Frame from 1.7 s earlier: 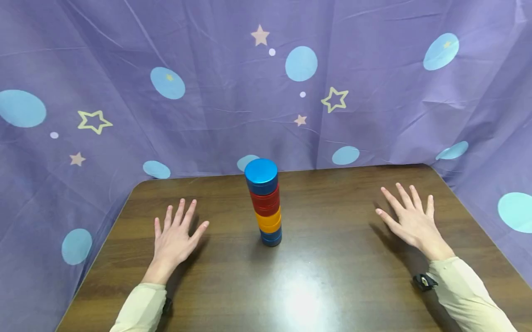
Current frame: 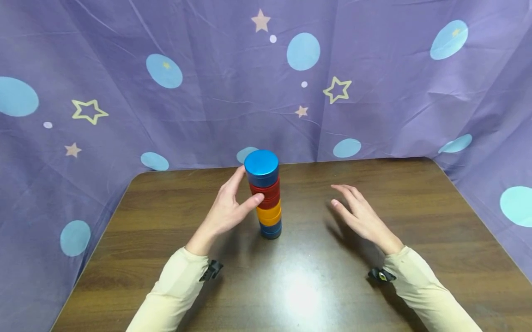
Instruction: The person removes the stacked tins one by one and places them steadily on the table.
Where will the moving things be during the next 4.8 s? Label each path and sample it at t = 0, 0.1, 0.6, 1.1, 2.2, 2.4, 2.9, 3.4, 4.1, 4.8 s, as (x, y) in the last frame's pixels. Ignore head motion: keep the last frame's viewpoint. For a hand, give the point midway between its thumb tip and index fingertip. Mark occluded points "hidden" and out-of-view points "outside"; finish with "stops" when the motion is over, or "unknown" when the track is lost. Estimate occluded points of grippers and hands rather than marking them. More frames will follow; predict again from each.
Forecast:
blue round tin: (262, 168) (262, 168) (262, 168) (262, 168) (262, 168) (262, 168) (261, 167) (282, 158) (304, 164) (304, 176)
left hand: (254, 177) (257, 176) (266, 178) (266, 177) (265, 178) (263, 177) (261, 176) (264, 175) stops
right hand: (327, 194) (326, 193) (323, 194) (319, 191) (279, 158) (269, 155) (252, 162) (274, 153) (296, 159) (296, 172)

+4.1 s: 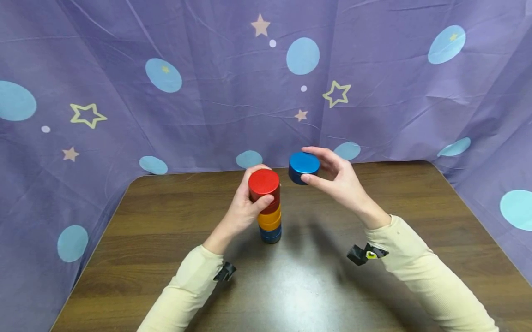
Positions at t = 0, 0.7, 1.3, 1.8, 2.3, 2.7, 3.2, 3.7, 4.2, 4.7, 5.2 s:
blue round tin: (304, 168) (304, 180) (304, 184) (304, 188) (303, 190) (305, 191) (302, 193) stops
left hand: (265, 182) (266, 182) (265, 183) (265, 183) (265, 183) (264, 183) (265, 183) (265, 183) (266, 183) (270, 189) (270, 193)
right hand: (297, 163) (297, 176) (296, 181) (297, 185) (296, 188) (297, 189) (294, 191) (295, 182) (289, 180) (286, 180) (278, 182)

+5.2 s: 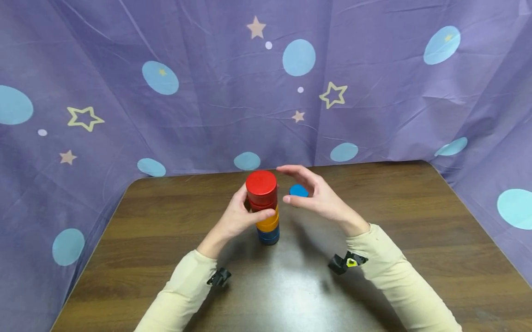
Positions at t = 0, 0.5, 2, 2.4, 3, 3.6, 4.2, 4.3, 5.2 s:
red round tin: (262, 187) (261, 187) (288, 178) (299, 178) (302, 190) (309, 190) (316, 188) (317, 188) (321, 190)
right hand: (275, 183) (261, 183) (282, 177) (293, 178) (298, 188) (304, 189) (312, 188) (313, 187) (317, 189)

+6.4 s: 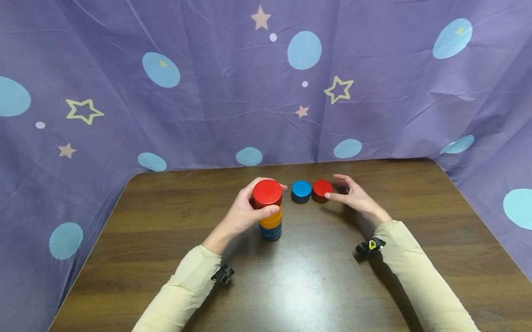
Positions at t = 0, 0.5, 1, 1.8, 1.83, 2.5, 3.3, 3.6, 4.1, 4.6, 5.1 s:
red round tin: (267, 196) (267, 196) (267, 196) (267, 196) (267, 196) (266, 196) (301, 183) (315, 183) (326, 189) (336, 194) (344, 191)
right hand: (325, 185) (324, 181) (317, 177) (297, 184) (295, 184) (264, 193) (297, 181) (312, 181) (323, 187) (333, 192) (341, 189)

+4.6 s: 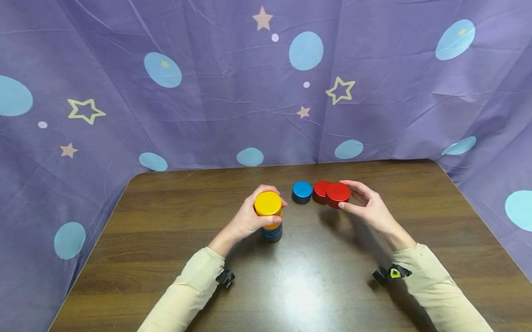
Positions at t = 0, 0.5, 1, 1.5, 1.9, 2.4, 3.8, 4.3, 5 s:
red round tin: (338, 195) (346, 192) stops
left hand: (275, 206) (275, 206) (274, 206) (274, 206) (274, 207) (275, 206) (272, 216) stops
right hand: (334, 193) (342, 190) (345, 189) (342, 190) (342, 190) (344, 183) (309, 190) (286, 195) (265, 202)

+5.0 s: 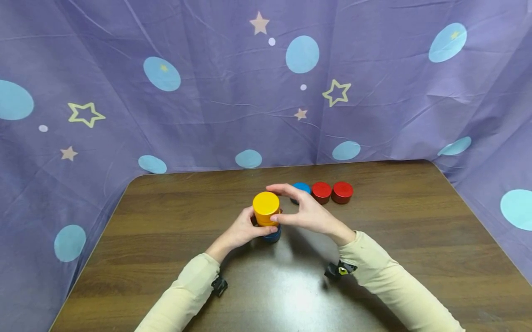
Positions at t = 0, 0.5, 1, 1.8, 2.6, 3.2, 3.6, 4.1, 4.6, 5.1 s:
yellow round tin: (266, 207) (266, 207) (275, 204) (296, 201) (319, 196) (338, 192) (352, 189) (364, 187) (369, 189) (366, 192)
right hand: (263, 203) (262, 204) (271, 201) (292, 199) (315, 194) (334, 189) (348, 187) (358, 185) (364, 187) (363, 190)

